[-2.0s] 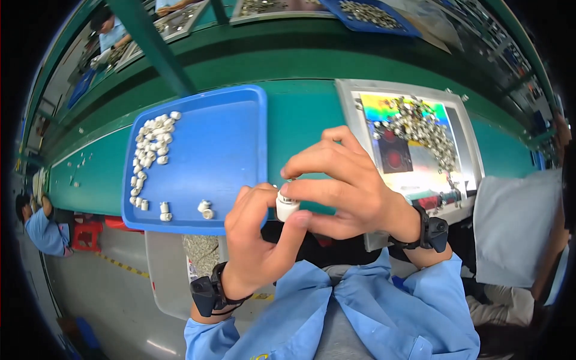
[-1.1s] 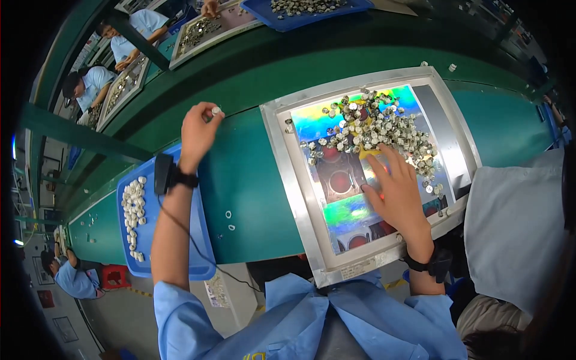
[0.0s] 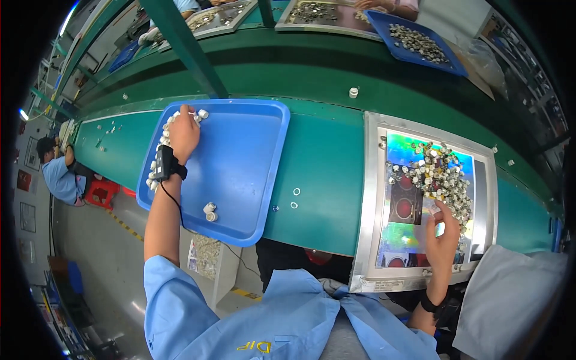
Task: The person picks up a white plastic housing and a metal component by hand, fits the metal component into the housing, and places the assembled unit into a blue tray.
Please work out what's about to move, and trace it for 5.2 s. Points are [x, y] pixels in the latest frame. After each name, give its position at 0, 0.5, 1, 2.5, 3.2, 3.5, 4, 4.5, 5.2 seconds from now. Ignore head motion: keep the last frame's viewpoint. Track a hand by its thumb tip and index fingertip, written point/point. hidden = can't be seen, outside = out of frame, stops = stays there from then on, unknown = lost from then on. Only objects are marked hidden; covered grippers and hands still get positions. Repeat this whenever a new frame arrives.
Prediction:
white plastic housing: hidden hidden [186, 118] [350, 275] [351, 279] [353, 273] [345, 268] [341, 266] [347, 259]
small metal component: [434, 210] [426, 213] [401, 219] [374, 276] [366, 286] [365, 282] [365, 266] [363, 266] [371, 265]
left hand: [193, 115]/[192, 115] [205, 113]/[195, 117] [197, 116]/[195, 111] [364, 284]/[371, 272] [358, 293]/[364, 285] [361, 287]/[364, 282] [359, 269]/[364, 259] [357, 273]/[361, 262] [358, 273]/[363, 262]
right hand: [434, 218]/[435, 211] [427, 226]/[428, 215] [405, 226]/[408, 219] [378, 285]/[387, 278] [376, 288]/[377, 281] [372, 287]/[372, 279] [368, 271]/[376, 256] [365, 274]/[372, 260] [372, 271]/[376, 257]

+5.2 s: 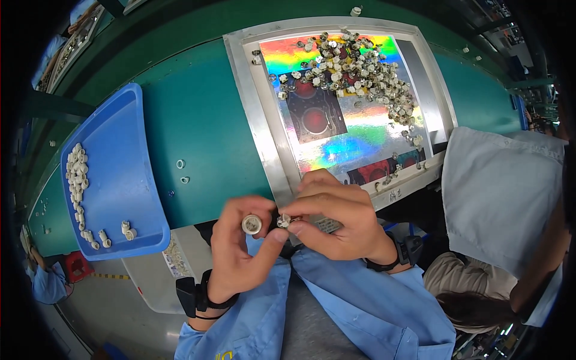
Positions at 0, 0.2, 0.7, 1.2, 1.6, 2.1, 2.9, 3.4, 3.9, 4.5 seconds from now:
white plastic housing: [252, 224] [259, 224] [261, 234] [267, 256] [273, 248] [283, 245] [274, 234] [203, 208] [55, 140] [60, 125]
small metal component: [284, 220] [286, 216] [268, 229] [272, 256] [277, 246] [284, 232] hidden hidden hidden hidden
left hand: [277, 234]/[274, 218] [272, 237]/[268, 213] [266, 238]/[250, 231] [272, 252]/[268, 269] [270, 255]/[280, 266] [280, 258]/[276, 239] [285, 239]/[284, 229] [217, 212]/[216, 200] [73, 134]/[73, 144] [75, 127]/[72, 138]
right hand: [291, 226]/[284, 209] [294, 218]/[285, 203] [275, 234]/[268, 217] [279, 262]/[272, 239] [274, 265]/[274, 232] [275, 256]/[282, 218] [280, 234]/[272, 214] [236, 221]/[210, 193] [251, 202]/[234, 166] [251, 194]/[236, 166]

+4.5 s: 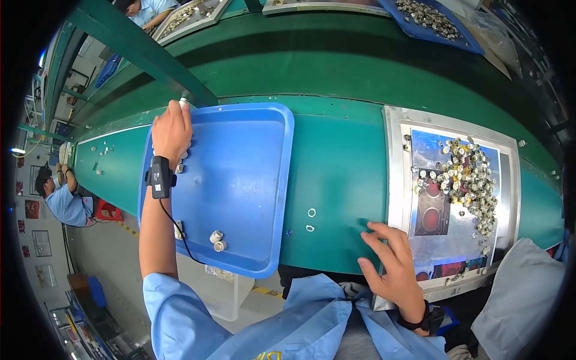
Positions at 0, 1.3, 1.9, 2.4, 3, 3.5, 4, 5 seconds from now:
white plastic housing: [184, 103] [238, 105] [361, 85] stops
white plastic housing: hidden hidden hidden [181, 144] [202, 145] [302, 234] [368, 276] [376, 305]
small metal component: hidden hidden hidden [462, 211] [457, 219] [449, 246] [434, 265] [392, 319]
left hand: [185, 106]/[177, 114] [233, 103]/[228, 93] [319, 75]/[311, 67] [184, 138]/[180, 132] [205, 150]/[203, 140] [299, 236]/[313, 227] [381, 277]/[388, 272] [385, 322]/[393, 312]
right hand: [365, 261]/[366, 237] [430, 254]/[436, 235] [451, 238]/[464, 214] [466, 218]/[468, 208] [457, 226]/[459, 220] [453, 251]/[456, 242] [431, 271]/[435, 260] [401, 320]/[401, 315]

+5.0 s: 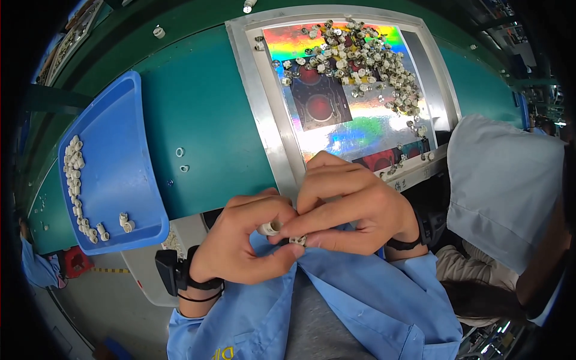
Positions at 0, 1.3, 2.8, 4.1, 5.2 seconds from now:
white plastic housing: [268, 228] [269, 227] [267, 227] [270, 239] [271, 252]
small metal component: [297, 240] [298, 217] [290, 222] [299, 227] [294, 232]
left hand: [295, 247]/[295, 231] [298, 228]/[296, 216] [287, 236]/[290, 223] [301, 239]/[296, 232] [297, 236]/[290, 226]
right hand: [311, 239]/[298, 231] [307, 220]/[309, 209] [297, 238]/[303, 229] [304, 231]/[309, 221] [302, 231]/[300, 221]

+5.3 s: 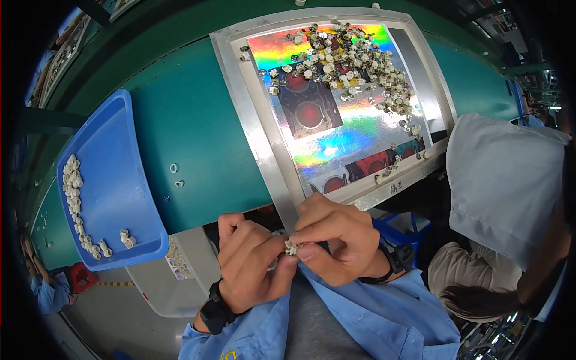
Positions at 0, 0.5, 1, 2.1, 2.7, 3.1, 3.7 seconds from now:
white plastic housing: [272, 264] [266, 248] [260, 233] [286, 245] [293, 232] [290, 227] [283, 218]
small metal component: [291, 247] [289, 238] [287, 223] [291, 243] [301, 230] [297, 222] [287, 212]
left hand: [294, 245]/[287, 239] [287, 238]/[283, 233] [274, 247]/[254, 217] [291, 250]/[275, 242] [302, 241]/[284, 231] [300, 234]/[282, 226] [288, 223]/[279, 211]
right hand: [296, 245]/[295, 234] [299, 236]/[291, 224] [294, 226]/[289, 210] [292, 245]/[291, 233] [299, 231]/[300, 218] [302, 231]/[297, 212] [299, 238]/[291, 208]

